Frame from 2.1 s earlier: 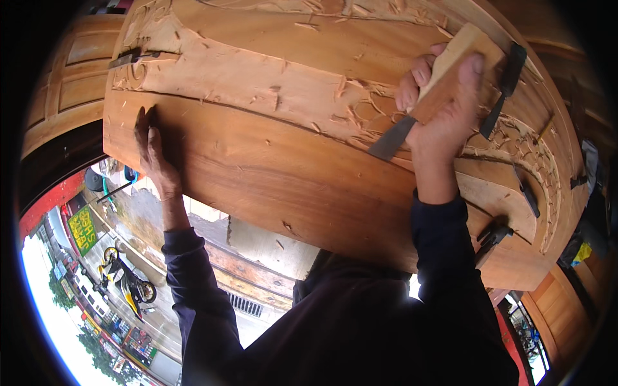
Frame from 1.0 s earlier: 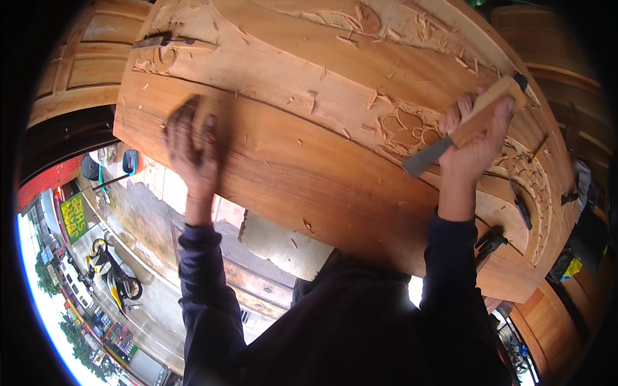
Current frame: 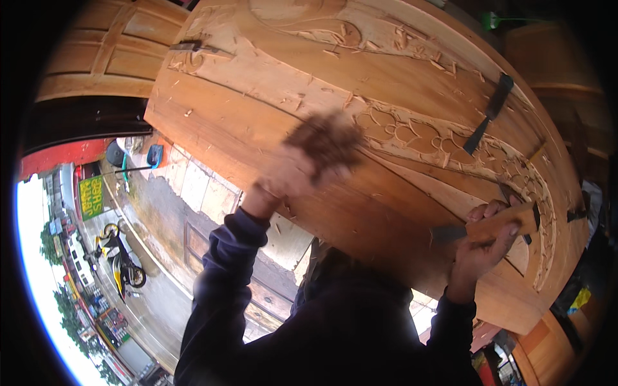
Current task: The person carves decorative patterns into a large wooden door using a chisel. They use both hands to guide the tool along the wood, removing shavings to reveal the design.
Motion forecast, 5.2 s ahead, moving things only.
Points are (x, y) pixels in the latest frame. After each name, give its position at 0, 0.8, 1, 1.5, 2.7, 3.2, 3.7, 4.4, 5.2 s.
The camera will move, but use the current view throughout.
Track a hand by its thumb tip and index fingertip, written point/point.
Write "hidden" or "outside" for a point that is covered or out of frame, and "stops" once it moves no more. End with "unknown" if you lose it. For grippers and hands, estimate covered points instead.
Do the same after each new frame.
wide flat chisel with light wooden handle: (488, 228) (487, 240) (486, 237) (477, 245) (290, 34) (277, 39) (288, 47) (295, 45) (305, 44)
left hand: (334, 163)/(346, 149) (338, 155)/(338, 133) (345, 156)/(337, 124) (240, 119)/(217, 109) outside outside (289, 7)/outside (290, 8)/outside (298, 9)/outside
right hand: (519, 229)/(508, 195) (492, 247)/(508, 217) (488, 246)/(503, 217) (474, 253)/(492, 230) (296, 1)/(297, 6) (294, 6)/(296, 5) (298, 25)/(311, 18) (316, 11)/(322, 10) (329, 16)/(331, 14)

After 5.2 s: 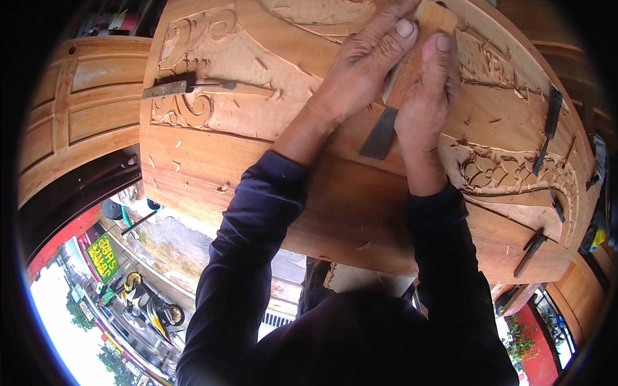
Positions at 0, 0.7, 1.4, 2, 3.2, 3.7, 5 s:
wide flat chisel with light wooden handle: (406, 79) (414, 88) (421, 96) (465, 113) (464, 111) (470, 111) (437, 103)
left hand: (409, 27)/outside (425, 49)/outside (411, 11)/outside (413, 18)/outside (442, 32)/(441, 7) (488, 10)/(466, 9) (448, 31)/(461, 30)
right hand: (446, 44)/(422, 27) (461, 56)/(436, 38) (469, 62)/(427, 55) (508, 85)/(481, 68) (501, 90)/(473, 68) (507, 89)/(479, 73) (477, 80)/(447, 65)

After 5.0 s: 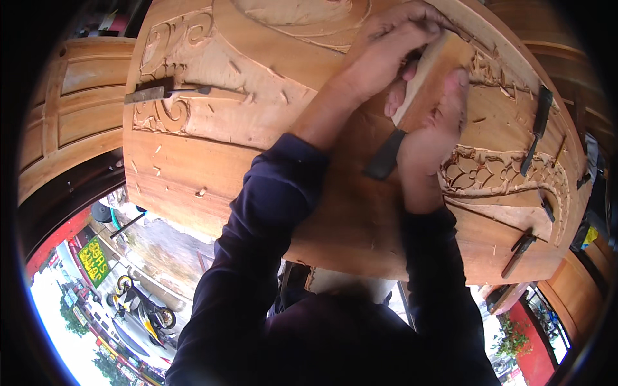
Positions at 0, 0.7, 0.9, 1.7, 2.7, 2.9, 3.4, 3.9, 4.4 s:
wide flat chisel with light wooden handle: (419, 101) (483, 146) (437, 117) (360, 70) (351, 70) (341, 69) (330, 69) (318, 60) (322, 61)
left hand: (431, 25)/(446, 25) (273, 115)/(288, 84) (186, 93)/(185, 73) (255, 70)/(286, 48) outside (347, 5)/outside (338, 1)/outside outside outside
right hand: (463, 77)/(431, 61) (535, 135)/(519, 100) (498, 99)/(480, 67) (414, 30)/(382, 23) (397, 27)/(363, 24) (384, 33)/(350, 25) (367, 33)/(331, 37) (369, 18)/(326, 29) (372, 32)/(321, 32)

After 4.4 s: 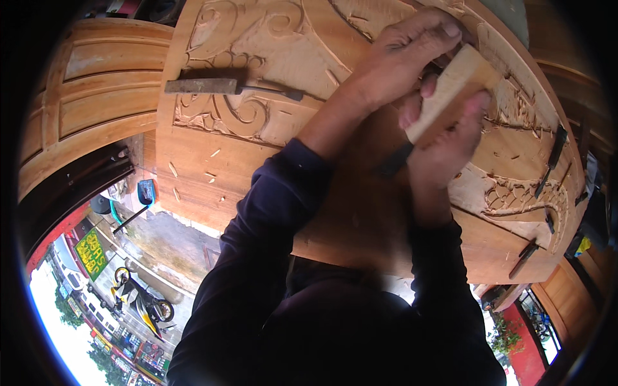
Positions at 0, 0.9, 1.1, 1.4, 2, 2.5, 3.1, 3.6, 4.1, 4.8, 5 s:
wide flat chisel with light wooden handle: (439, 108) (409, 103) (414, 97) (415, 99) (427, 92) (465, 117) (433, 106) (463, 113) (456, 125) (497, 200) (482, 254)
left hand: (455, 33)/(466, 33) (447, 27)/(453, 27) (446, 32)/(449, 31) (452, 27)/(450, 30) outside outside (452, 41)/(466, 30) (465, 50)/(465, 9) (489, 88)/(494, 56) outside (246, 91)/(283, 27)
right hand: (486, 100)/(445, 82) (464, 68)/(422, 64) (464, 68)/(421, 64) (459, 70)/(422, 61) (478, 78)/(443, 63) (516, 105)/(492, 81) (479, 76)/(442, 64) (509, 89)/(479, 75) (494, 101)/(470, 79) (534, 236)/(525, 161) (516, 307)/(519, 244)

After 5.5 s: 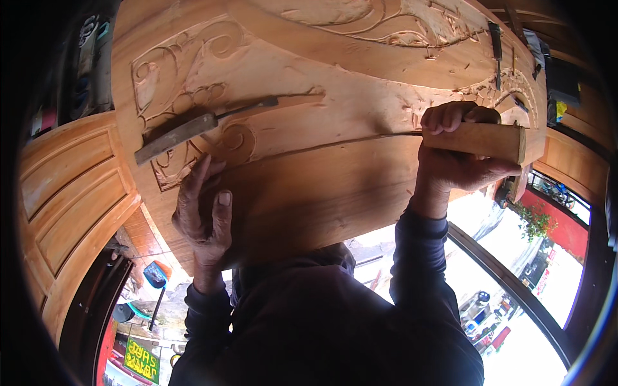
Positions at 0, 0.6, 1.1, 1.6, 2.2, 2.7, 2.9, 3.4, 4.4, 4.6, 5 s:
wide flat chisel with light wooden handle: (465, 140) (453, 158) (453, 165) (486, 136) (375, 59) (313, 55) (302, 55) (321, 66) (311, 71) (308, 73) (298, 64)
narrow chisel with weathered gray-brown handle: (207, 123) (207, 123) (207, 123) (207, 123) (199, 117) (221, 44) (214, 28) (209, 22) stops
left hand: (222, 190)/(204, 155) (215, 185)/(197, 152) (211, 183)/(197, 151) (199, 196)/(181, 167) (209, 120)/(207, 93) (248, 43)/(237, 21) (247, 21)/outside (327, 7)/outside (337, 3)/outside (331, 2)/outside outside
right hand: (522, 190)/(477, 121) (516, 216)/(475, 142) (512, 222)/(471, 155) (539, 200)/(520, 114) (415, 18)/(386, 9) (329, 3)/outside (318, 1)/outside (352, 18)/(332, 6) (349, 22)/(322, 18) (342, 25)/(319, 24) (327, 24)/(303, 21)

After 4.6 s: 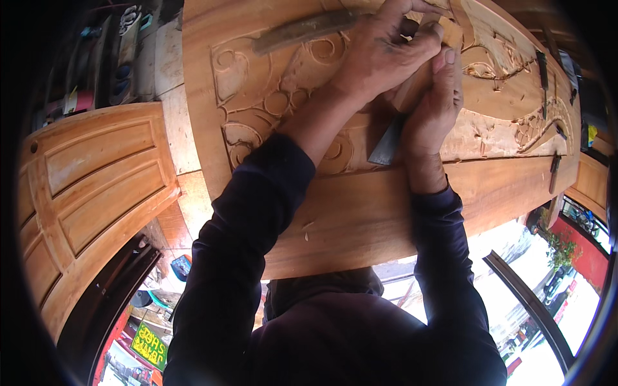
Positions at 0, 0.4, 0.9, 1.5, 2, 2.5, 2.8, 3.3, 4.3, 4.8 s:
wide flat chisel with light wooden handle: (410, 95) (401, 85) (409, 93) (393, 82) (442, 85) (412, 92) (429, 88) (414, 90) (439, 88) (435, 91)
left hand: (436, 31)/(436, 14) (408, 12)/(414, 16) (440, 31)/(445, 28) outside (459, 47)/(462, 13) (425, 24)/(427, 9) (451, 30)/(456, 6) (422, 16)/(427, 4) (438, 27)/(431, 7) (454, 44)/(460, 15)
right hand: (448, 56)/(423, 49) (434, 52)/(406, 42) (449, 62)/(431, 47) (424, 47)/(382, 35) (480, 62)/(462, 45) (439, 54)/(413, 52) (460, 54)/(431, 55) (444, 56)/(410, 55) (466, 52)/(428, 45) (461, 61)/(431, 57)

